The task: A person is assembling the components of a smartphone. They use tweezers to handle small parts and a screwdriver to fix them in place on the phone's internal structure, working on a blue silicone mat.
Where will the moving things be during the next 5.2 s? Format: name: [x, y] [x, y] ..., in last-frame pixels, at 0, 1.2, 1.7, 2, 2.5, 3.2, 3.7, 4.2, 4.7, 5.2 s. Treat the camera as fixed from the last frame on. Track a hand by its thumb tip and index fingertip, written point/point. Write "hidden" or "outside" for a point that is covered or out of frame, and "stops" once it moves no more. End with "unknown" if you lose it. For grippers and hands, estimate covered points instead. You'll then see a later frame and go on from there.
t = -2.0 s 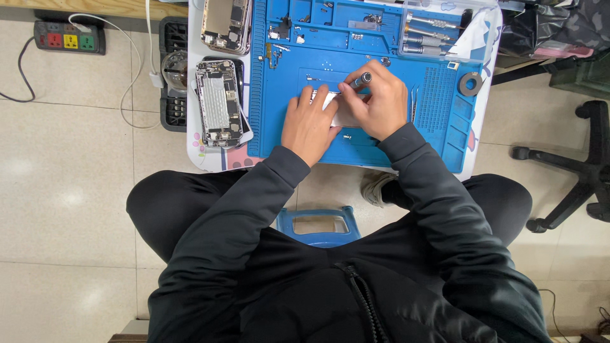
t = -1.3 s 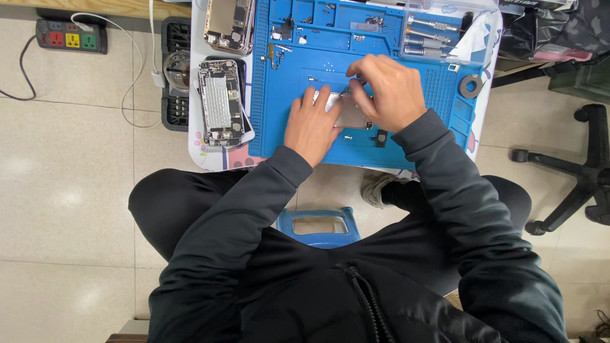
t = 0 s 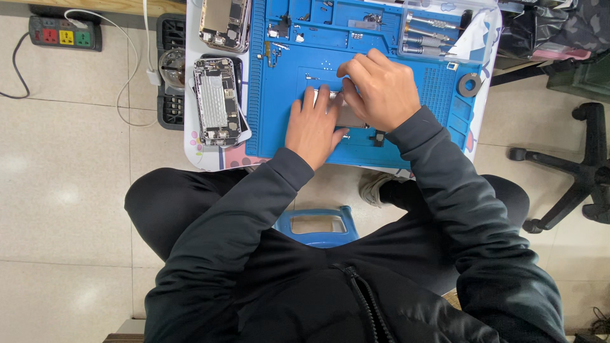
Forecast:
light-blue metal precision screwdriver: [347, 81] [344, 78] [346, 78] [345, 77] [344, 78] [346, 79] [347, 80] [349, 79] [349, 78] [365, 84]
left hand: [346, 130]/[337, 96] [343, 127]/[337, 96] [343, 127]/[333, 103] [343, 126]/[331, 105] [342, 127]/[330, 106] [343, 127]/[330, 98] [344, 127]/[331, 96] [343, 127]/[331, 97] stops

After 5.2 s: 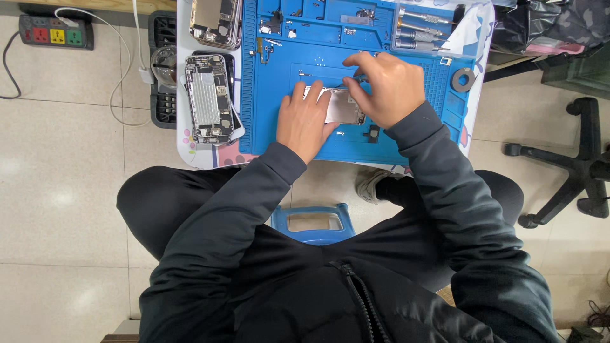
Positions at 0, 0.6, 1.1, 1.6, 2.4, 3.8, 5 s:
light-blue metal precision screwdriver: [357, 79] [357, 82] [356, 81] [343, 74] [347, 80] stops
right hand: [344, 79]/[345, 64] [344, 80]/[346, 68] [344, 80]/[345, 69] [338, 73]/[341, 70] [337, 79]/[337, 67] [333, 79]/[335, 70] [335, 73]/[337, 65]

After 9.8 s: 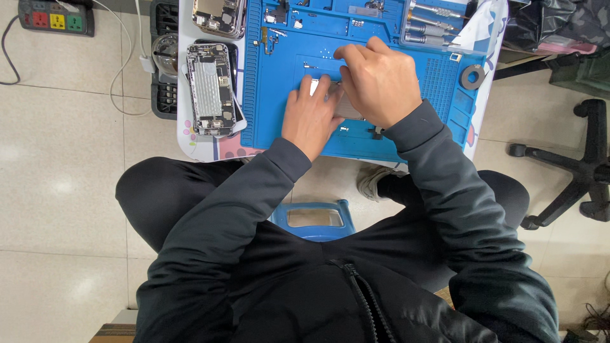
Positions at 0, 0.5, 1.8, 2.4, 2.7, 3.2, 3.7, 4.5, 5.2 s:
light-blue metal precision screwdriver: [345, 70] [344, 70] [368, 73] [369, 77] [370, 76] [370, 75] [413, 74] [447, 86] [445, 90]
left hand: [341, 119]/[339, 87] [340, 119]/[338, 89] [339, 120]/[330, 93] [341, 120]/[330, 92] [341, 120]/[329, 92] [340, 120]/[329, 94] [345, 115]/[335, 84] [321, 78]/[325, 90] [328, 81]/[329, 95]
right hand: [345, 64]/[341, 55] [341, 66]/[342, 60] [354, 72]/[356, 61] [355, 76]/[359, 68] [355, 75]/[359, 69] [355, 74]/[360, 72] [396, 66]/[402, 66] [433, 76]/[438, 75] [429, 81]/[434, 77]

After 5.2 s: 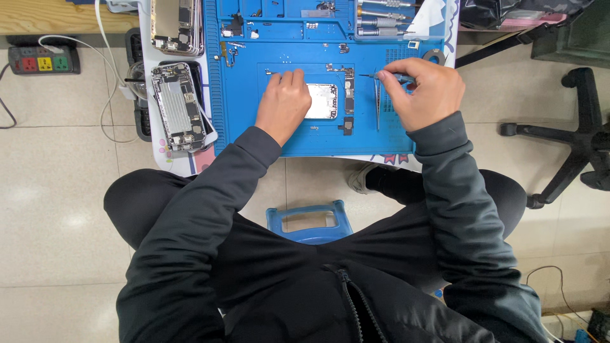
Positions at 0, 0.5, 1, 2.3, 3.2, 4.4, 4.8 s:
light-blue metal precision screwdriver: [396, 78] [421, 85] [460, 86] [418, 90] [407, 93] [429, 82] [439, 81]
left hand: [291, 85]/[294, 98] [291, 87]/[295, 100] [291, 88]/[296, 95] [280, 85]/[291, 95] [277, 85]/[287, 96] [280, 82]/[285, 89] [301, 122]/[292, 89]
right hand: [379, 71]/[385, 67] [405, 74]/[409, 73] [447, 70]/[447, 72] [409, 76]/[412, 76] [399, 80]/[402, 80] [422, 72]/[428, 66] [443, 85]/[446, 84]

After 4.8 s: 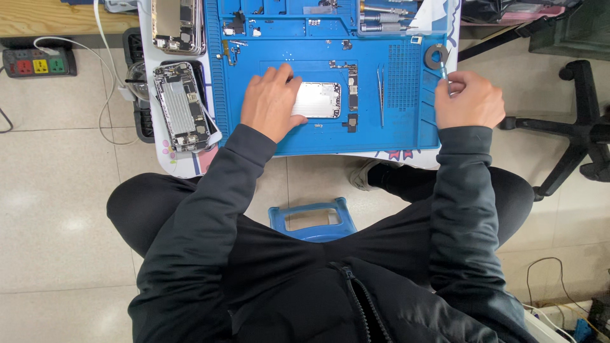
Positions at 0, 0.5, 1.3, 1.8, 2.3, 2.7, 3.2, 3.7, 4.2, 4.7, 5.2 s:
light-blue metal precision screwdriver: [445, 76] [431, 83] [413, 92] stops
curved metal tweezers: [381, 95] [381, 95] [381, 77] [335, 86] [322, 90] stops
right hand: [446, 80]/[449, 79] [430, 84]/[438, 86] [377, 74]/[383, 75] [329, 84]/[328, 81] [321, 86]/[320, 86] stops

